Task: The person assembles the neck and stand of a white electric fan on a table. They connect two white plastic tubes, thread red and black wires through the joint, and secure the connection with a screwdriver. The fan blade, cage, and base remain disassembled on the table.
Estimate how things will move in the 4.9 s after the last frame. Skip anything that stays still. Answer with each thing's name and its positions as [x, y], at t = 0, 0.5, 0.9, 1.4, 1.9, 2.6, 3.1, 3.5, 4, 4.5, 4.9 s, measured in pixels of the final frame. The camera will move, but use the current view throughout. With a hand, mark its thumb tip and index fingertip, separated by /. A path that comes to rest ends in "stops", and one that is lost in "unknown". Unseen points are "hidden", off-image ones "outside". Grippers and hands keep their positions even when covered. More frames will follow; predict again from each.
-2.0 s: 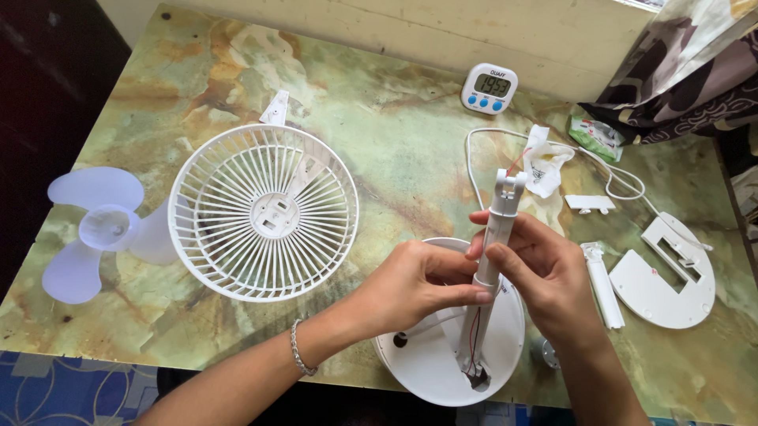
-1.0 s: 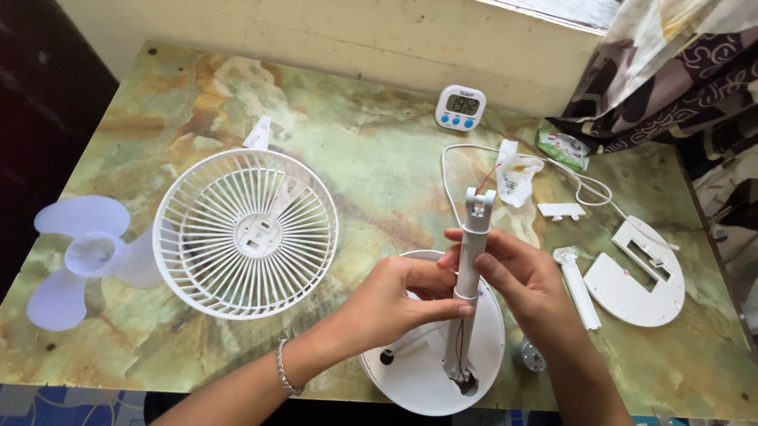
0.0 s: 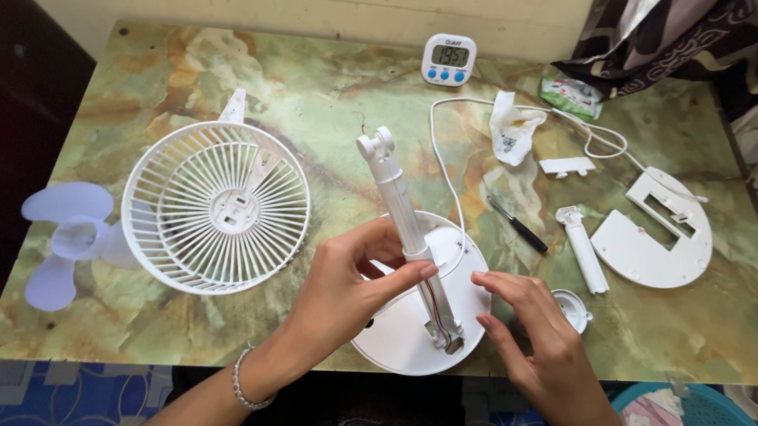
white fan neck tube: [413, 246] [419, 244] [425, 255] [421, 259] [391, 245] [396, 179] [403, 179] [403, 184] [419, 190] stops
round white fan base: [417, 296] [420, 291] [423, 293] [420, 296] [413, 288] [403, 240] [399, 232] stops
red and black wires: [362, 125] [365, 125] [364, 138] [365, 142] [299, 148] [369, 41] [391, 57] [392, 54] [427, 63] [432, 66] [439, 79]
left hand: [427, 268]/[421, 250] [438, 272]/[428, 245] [442, 282]/[428, 261] [438, 285]/[427, 265] [403, 267]/[404, 230] [398, 178]/[410, 158] [411, 197]/[408, 181] [413, 203]/[410, 183] [426, 215]/[428, 189] [418, 214]/[443, 185] [415, 213]/[440, 181]
right hand: [482, 321]/[482, 278] [471, 336]/[471, 292] [469, 334]/[472, 291] [458, 316]/[459, 272] [471, 284]/[486, 237] [455, 223]/[458, 183] [416, 32]/[381, 60] [395, 47]/[387, 64] [411, 46]/[434, 62] [427, 40]/[424, 58] [452, 62]/[438, 52]

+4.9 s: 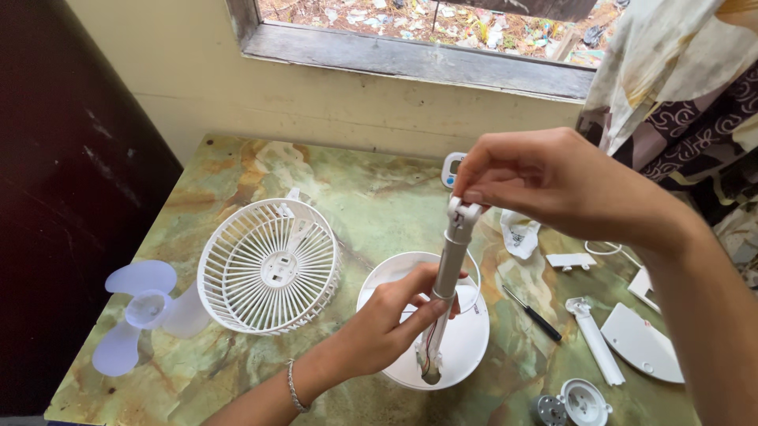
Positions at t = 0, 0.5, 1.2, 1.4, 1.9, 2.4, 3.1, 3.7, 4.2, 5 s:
red and black wires: [462, 204] [465, 198] [472, 198] [474, 197] [467, 210] [466, 218] [467, 218] [473, 226] [471, 219] [486, 229]
left hand: [443, 302]/[463, 277] [444, 303]/[456, 276] [441, 307]/[453, 282] [443, 309]/[455, 284] [443, 310]/[456, 284] [443, 313]/[454, 284] [443, 312]/[452, 290] [442, 316]/[454, 287] [442, 313]/[450, 286] [434, 313]/[447, 283]
right hand: [471, 194]/[460, 185] [477, 185]/[469, 179] [490, 194]/[490, 171] [490, 190]/[495, 167] [476, 216]/[464, 200] [482, 219]/[472, 205] [472, 217]/[467, 201] [469, 226]/[470, 208] [481, 215]/[499, 213] [507, 239]/[504, 224]

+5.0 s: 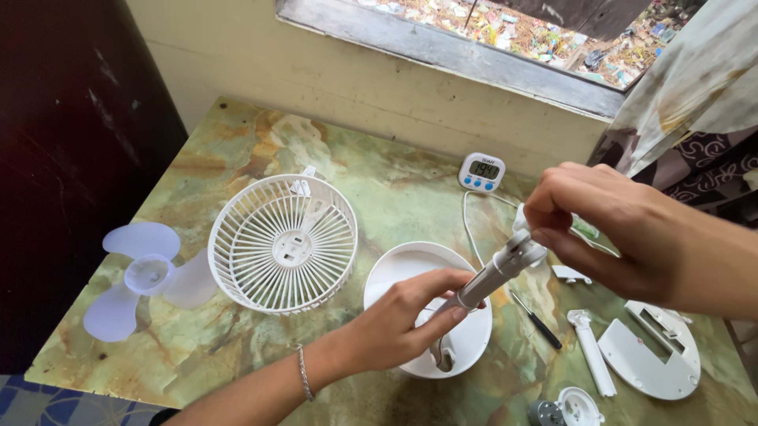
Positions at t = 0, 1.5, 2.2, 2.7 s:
white fan neck tube: [476, 292] [493, 326] [486, 315] [485, 321]
red and black wires: [529, 234] [556, 318] [534, 285] [528, 290]
left hand: [464, 310]/[480, 283] [483, 345]/[489, 306] [479, 340]/[483, 299] [482, 343]/[491, 304]
right hand: [549, 247]/[549, 233] [569, 322]/[564, 303] [554, 300]/[543, 298] [545, 307]/[539, 312]

